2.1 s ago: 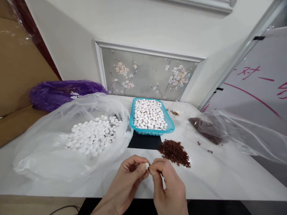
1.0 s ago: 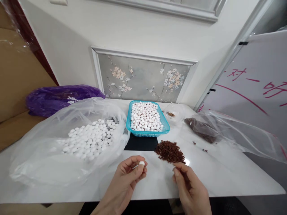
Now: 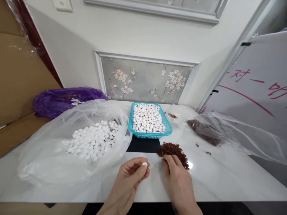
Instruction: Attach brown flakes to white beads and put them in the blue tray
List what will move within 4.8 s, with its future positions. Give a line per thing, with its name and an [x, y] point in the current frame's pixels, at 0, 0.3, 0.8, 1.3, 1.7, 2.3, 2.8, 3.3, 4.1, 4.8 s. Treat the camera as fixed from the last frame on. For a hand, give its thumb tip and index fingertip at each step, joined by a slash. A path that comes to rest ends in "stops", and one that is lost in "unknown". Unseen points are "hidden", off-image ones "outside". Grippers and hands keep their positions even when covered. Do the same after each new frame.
white bead: [145, 164] [143, 159] [139, 150] [136, 141] [136, 141] hidden hidden hidden hidden hidden
white bead: hidden hidden hidden hidden hidden hidden hidden [112, 148] [146, 163] [144, 164]
brown flake: hidden hidden hidden hidden hidden hidden hidden hidden [163, 160] [150, 170]
left hand: [148, 166]/[147, 162] [151, 154]/[153, 155] [139, 130]/[147, 128] [122, 142]/[129, 140] [139, 146]/[141, 144] [147, 132]/[150, 129] [99, 153]/[108, 154] [108, 147]/[116, 149] [145, 163]/[146, 157] [142, 159]/[147, 165]
right hand: [166, 161]/[163, 160] [166, 163]/[163, 162] [166, 163]/[162, 158] [163, 163]/[161, 161] [162, 164]/[159, 163] [161, 164]/[158, 163] [161, 165]/[158, 164] [160, 165]/[159, 164] [165, 162]/[163, 165] [153, 169]/[151, 173]

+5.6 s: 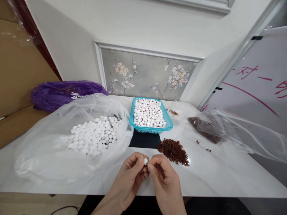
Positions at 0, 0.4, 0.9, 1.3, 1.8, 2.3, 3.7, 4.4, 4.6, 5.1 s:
white bead: hidden hidden hidden hidden hidden hidden hidden hidden [117, 141] [150, 163]
left hand: [144, 156]/[146, 164] [146, 158]/[147, 164] [144, 156]/[146, 162] [146, 158]/[147, 156] [148, 161]/[148, 154] [147, 158]/[149, 157] [146, 123]/[149, 116] [103, 142]/[111, 140] [116, 139]/[120, 135] [149, 159]/[150, 158]
right hand: [150, 164]/[149, 170] [150, 162]/[149, 167] [147, 159]/[152, 160] [154, 162]/[152, 165] [155, 161]/[152, 166] [153, 163]/[150, 168] [174, 159]/[173, 154] [177, 159]/[176, 157] [176, 159]/[174, 157] [167, 167]/[166, 171]

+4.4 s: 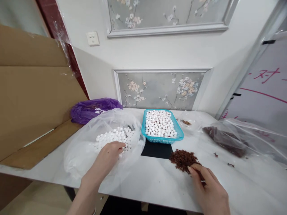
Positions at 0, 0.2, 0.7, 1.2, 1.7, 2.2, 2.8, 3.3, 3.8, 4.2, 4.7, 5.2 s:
white bead: hidden [133, 146] [162, 169] [162, 170] [161, 170] [162, 172] [163, 174] [165, 174] [161, 168] stops
brown flake: hidden hidden [177, 175] [167, 174] [166, 173] [166, 172] [166, 174] [164, 172] [162, 171] [162, 170] [163, 171] hidden
left hand: [122, 148]/[128, 147] [132, 144]/[135, 142] [160, 165]/[162, 165] [163, 172]/[163, 164] [161, 168]/[164, 167] [162, 169]/[164, 169] [163, 171]/[166, 171] [166, 174]/[169, 173] [160, 166]/[164, 166] [163, 170]/[165, 164] stops
right hand: [191, 169]/[190, 168] [190, 170]/[189, 168] [179, 174]/[178, 178] [170, 173]/[170, 180] [169, 175]/[169, 182] [168, 175]/[167, 183] [168, 176]/[167, 184] [167, 174]/[169, 182] [172, 172]/[172, 180] [170, 176]/[170, 185] [192, 174]/[190, 173] [194, 173]/[190, 174]

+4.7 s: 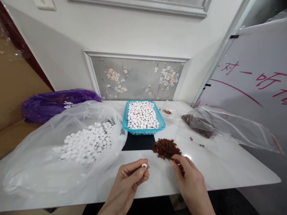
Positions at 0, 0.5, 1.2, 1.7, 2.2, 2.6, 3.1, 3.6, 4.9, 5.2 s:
white bead: hidden hidden hidden hidden [120, 150] [138, 165] [137, 164] [139, 166] stops
brown flake: hidden hidden hidden hidden [148, 172] [150, 167] [148, 169] [145, 171] [141, 168] hidden
left hand: [145, 168]/[146, 161] [146, 166]/[146, 161] [141, 122]/[145, 116] [96, 147]/[105, 146] [121, 152]/[123, 145] [139, 164]/[140, 161] [136, 164]/[138, 158] [138, 165]/[139, 162] [139, 168]/[139, 167] [140, 166]/[139, 167]
right hand: [172, 163]/[170, 162] [173, 161]/[170, 162] [172, 164]/[172, 163] [175, 164]/[173, 162] [152, 170]/[151, 173] [151, 168]/[151, 166] [153, 167]/[149, 165] [147, 168]/[146, 176] [142, 168]/[142, 175] [141, 166]/[146, 166]

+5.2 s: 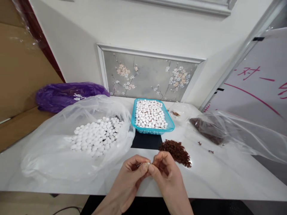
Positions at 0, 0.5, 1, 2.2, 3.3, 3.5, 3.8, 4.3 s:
left hand: [149, 163]/[148, 164] [149, 163]/[148, 160] [151, 167]/[150, 166] [150, 162]/[149, 161] [106, 145]/[115, 145] [107, 145]/[117, 144] [109, 144]/[119, 144] [116, 142]/[123, 146]
right hand: [150, 164]/[154, 164] [154, 167]/[150, 166] [151, 170]/[145, 169] [148, 168]/[144, 169] [151, 169]/[146, 167] stops

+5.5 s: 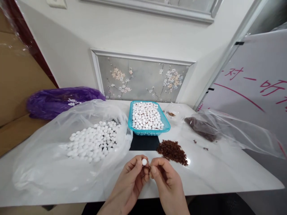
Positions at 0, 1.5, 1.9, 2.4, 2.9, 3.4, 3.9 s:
brown flake: [150, 167] [148, 165] [149, 163] [149, 167] [147, 165] [144, 163] hidden
left hand: [143, 158]/[147, 163] [145, 160]/[146, 168] [145, 161]/[147, 162] [148, 164]/[147, 167] [148, 163]/[148, 166] [147, 163]/[146, 158] [152, 168]/[150, 163]
right hand: [153, 165]/[151, 172] [152, 165]/[150, 172] [151, 162]/[150, 166] [151, 165]/[152, 171] [151, 164]/[152, 172] [165, 167]/[163, 165] [191, 166]/[188, 164]

